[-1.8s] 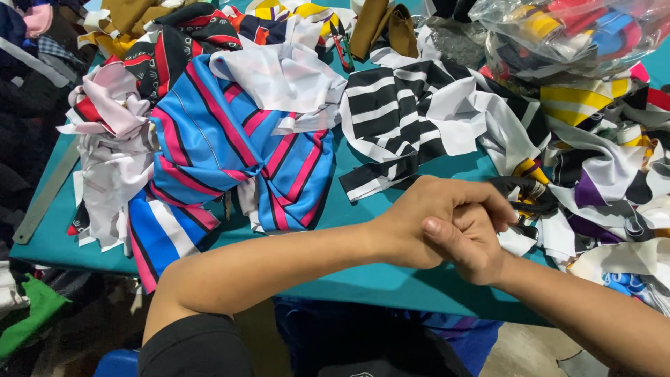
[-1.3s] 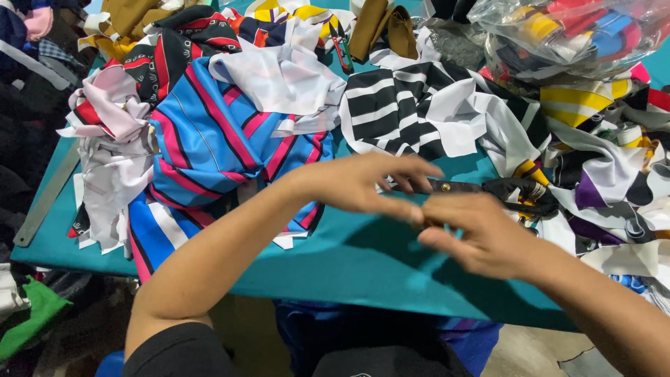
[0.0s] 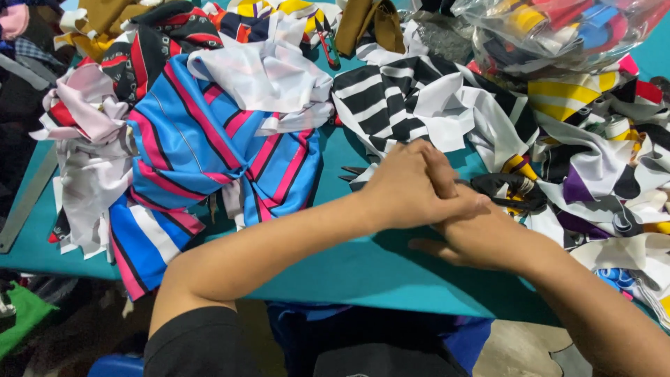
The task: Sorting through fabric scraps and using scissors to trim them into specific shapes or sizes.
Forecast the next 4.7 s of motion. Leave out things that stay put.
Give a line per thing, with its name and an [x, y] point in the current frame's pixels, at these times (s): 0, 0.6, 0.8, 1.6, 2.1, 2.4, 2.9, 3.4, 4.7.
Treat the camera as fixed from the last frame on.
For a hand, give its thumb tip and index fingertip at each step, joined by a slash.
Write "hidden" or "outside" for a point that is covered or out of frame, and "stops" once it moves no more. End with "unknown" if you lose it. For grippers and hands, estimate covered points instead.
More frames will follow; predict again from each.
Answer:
black-and-white striped fabric: [393, 103] [392, 114] [390, 114] [401, 99] [430, 105] [425, 108] [426, 107] [405, 103] [427, 120]
large black tailor's scissors: [484, 188] [484, 188] [484, 188] [484, 188] [484, 188] [484, 188] [422, 189] [422, 220] [446, 217]
left hand: [478, 208]/[448, 194] [368, 164]/[357, 154] [362, 152]/[364, 145] [429, 192]/[443, 142] [367, 101]/[373, 97] [353, 130]/[347, 108] [352, 79]/[347, 74] [298, 188]/[314, 130] [398, 126]/[389, 86]
right hand: [424, 216]/[424, 174] [487, 153]/[475, 93] [465, 154]/[463, 106] [442, 156]/[444, 122] [538, 119]/[526, 99] [518, 134]/[528, 94] [418, 200]/[423, 178] [414, 235]/[422, 213] [449, 155]/[441, 113]

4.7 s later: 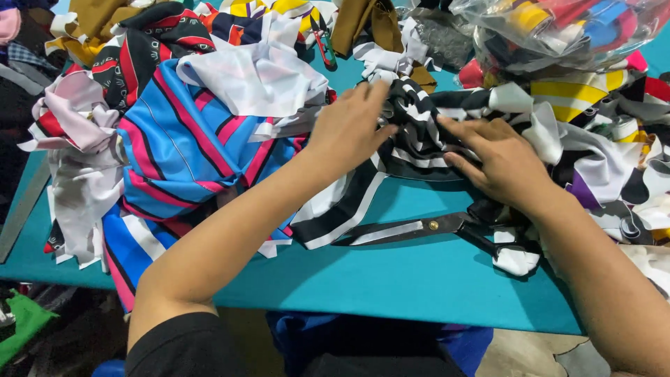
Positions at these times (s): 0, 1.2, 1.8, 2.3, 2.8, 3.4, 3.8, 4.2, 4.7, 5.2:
black-and-white striped fabric: [424, 128] [428, 128] [411, 145] stops
large black tailor's scissors: [445, 224] [444, 179] [424, 169] [412, 156] [408, 162] [467, 110] [438, 122] [437, 126] stops
blue fabric with pink stripes: [211, 147] [211, 147] [211, 147] [211, 147] [211, 147] [211, 147] [211, 147] [242, 170] [209, 168] [227, 165]
black-and-red patterned fabric: [141, 50] [141, 50] [141, 50] [141, 50] [141, 50] [141, 50] [156, 60] [148, 65] stops
left hand: [395, 130]/[385, 89] [375, 137]/[370, 126] [415, 176]/[423, 166] [383, 132]/[397, 143] [381, 134]/[391, 147] [308, 51]/[297, 59] [249, 73]/[237, 17] [300, 122]/[284, 62] [356, 147]/[332, 162] [261, 136]/[286, 114]
right hand: [448, 160]/[439, 117] [448, 202]/[449, 180] [422, 185]/[431, 167] [444, 192]/[437, 153] [444, 219]/[430, 155] [457, 165]/[481, 123] [452, 180]/[457, 132] [449, 181]/[454, 136] [454, 183]/[453, 137] [456, 186]/[450, 137]

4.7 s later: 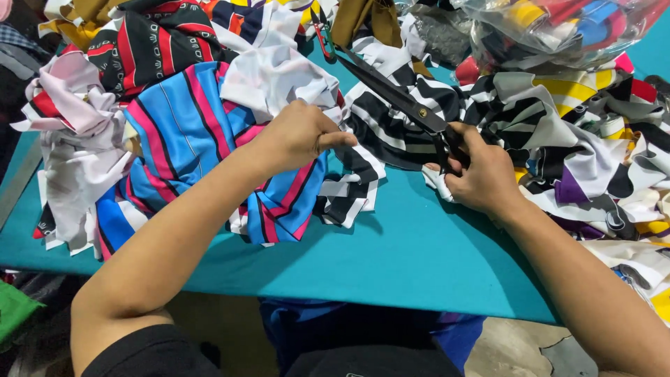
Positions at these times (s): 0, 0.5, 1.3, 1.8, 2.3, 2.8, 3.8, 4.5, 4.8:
black-and-white striped fabric: [400, 128] [400, 128] [412, 115] [403, 122] [403, 122] [414, 114] [417, 117] [407, 121] [403, 121]
large black tailor's scissors: [431, 119] [431, 122] [466, 96] [447, 97] [445, 103] [480, 90] [480, 112] [442, 107] [433, 107]
blue fabric with pink stripes: [215, 141] [229, 144] [210, 131] stops
left hand: [354, 136]/[330, 150] [261, 123]/[286, 102] [364, 126]/[358, 113] [299, 45]/[296, 48] [349, 151]/[328, 136] [370, 99]/[362, 97] [377, 138]/[395, 101] [387, 137]/[392, 125] [371, 128]/[387, 116]
right hand: [449, 174]/[448, 129] [450, 178]/[446, 129] [444, 142]/[474, 105] [448, 152]/[467, 111] [446, 155]/[466, 112] [472, 143]/[502, 103] [440, 152]/[476, 116] [434, 165]/[454, 117] [431, 160]/[451, 120]

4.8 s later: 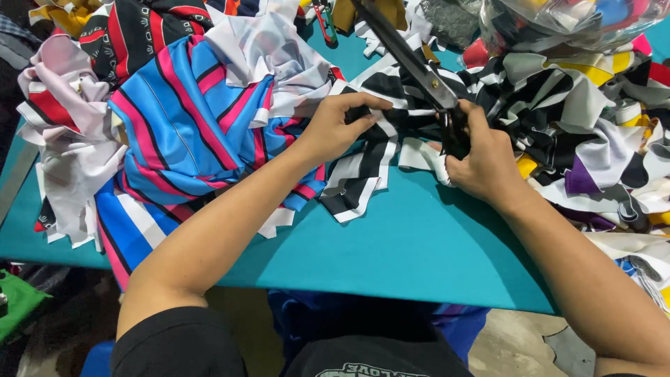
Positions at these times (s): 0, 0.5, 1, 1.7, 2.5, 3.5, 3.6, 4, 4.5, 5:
black-and-white striped fabric: [408, 108] [410, 110] [414, 102] [437, 100] [436, 101] [433, 99] stops
large black tailor's scissors: [441, 92] [439, 96] [454, 114] [465, 189] [422, 166] [407, 167] [406, 165] [407, 167] [410, 168] [488, 169]
left hand: [376, 116]/[392, 102] [381, 117]/[388, 106] [377, 126]/[399, 119] [372, 100]/[377, 84] [375, 108]/[372, 71] [374, 121]/[362, 54] [373, 120]/[362, 54] [375, 120]/[364, 54] [374, 108]/[371, 59] [365, 97]/[369, 65]
right hand: [437, 148]/[459, 106] [438, 160]/[458, 108] [455, 184]/[448, 131] [508, 204]/[458, 212] [451, 200]/[417, 191] [417, 213]/[391, 189] [416, 214]/[390, 189] [417, 218]/[394, 190] [428, 223]/[405, 191] [527, 234]/[497, 179]

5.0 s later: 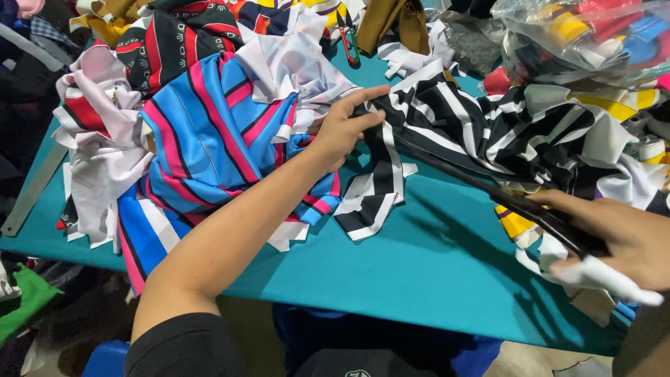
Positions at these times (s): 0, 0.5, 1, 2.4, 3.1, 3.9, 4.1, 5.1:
black-and-white striped fabric: [450, 124] [443, 126] [433, 136] [431, 134] [434, 130] [435, 132] [432, 132] [439, 120]
large black tailor's scissors: [505, 197] [501, 124] [486, 129] [475, 134] [474, 133] [474, 132] [472, 133] [493, 164]
left hand: [385, 119]/[390, 89] [394, 139]/[406, 109] [392, 135]/[402, 119] [393, 141]/[408, 134] [380, 139]/[400, 150] [390, 142]/[413, 141] [398, 137]/[411, 134] [380, 111]/[378, 78]
right hand: [543, 265]/[513, 207] [477, 196]/[503, 122] [471, 190]/[498, 127] [454, 195]/[483, 130] [452, 194]/[482, 129] [452, 194]/[483, 127] [452, 196]/[482, 128] [512, 218]/[490, 174]

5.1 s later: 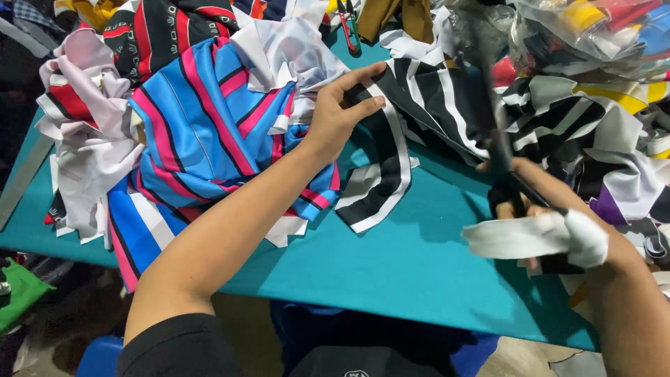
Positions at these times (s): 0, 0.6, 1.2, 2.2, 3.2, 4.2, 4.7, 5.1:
black-and-white striped fabric: [445, 110] [454, 116] [461, 120] [458, 122] stops
large black tailor's scissors: [499, 157] [467, 186] [443, 185] stops
left hand: [383, 101]/[381, 66] [386, 109]/[382, 61] [405, 131]/[386, 65] [408, 139]/[382, 66] [400, 126]/[388, 61] [377, 89]/[380, 62] [385, 96]/[384, 68] [398, 118]/[387, 65]
right hand: [518, 213]/[496, 167] [520, 242]/[482, 188] [471, 231]/[435, 199] [452, 237]/[428, 205] [448, 241]/[427, 210] [448, 235]/[426, 208] [448, 236]/[428, 208] [455, 237]/[432, 206]

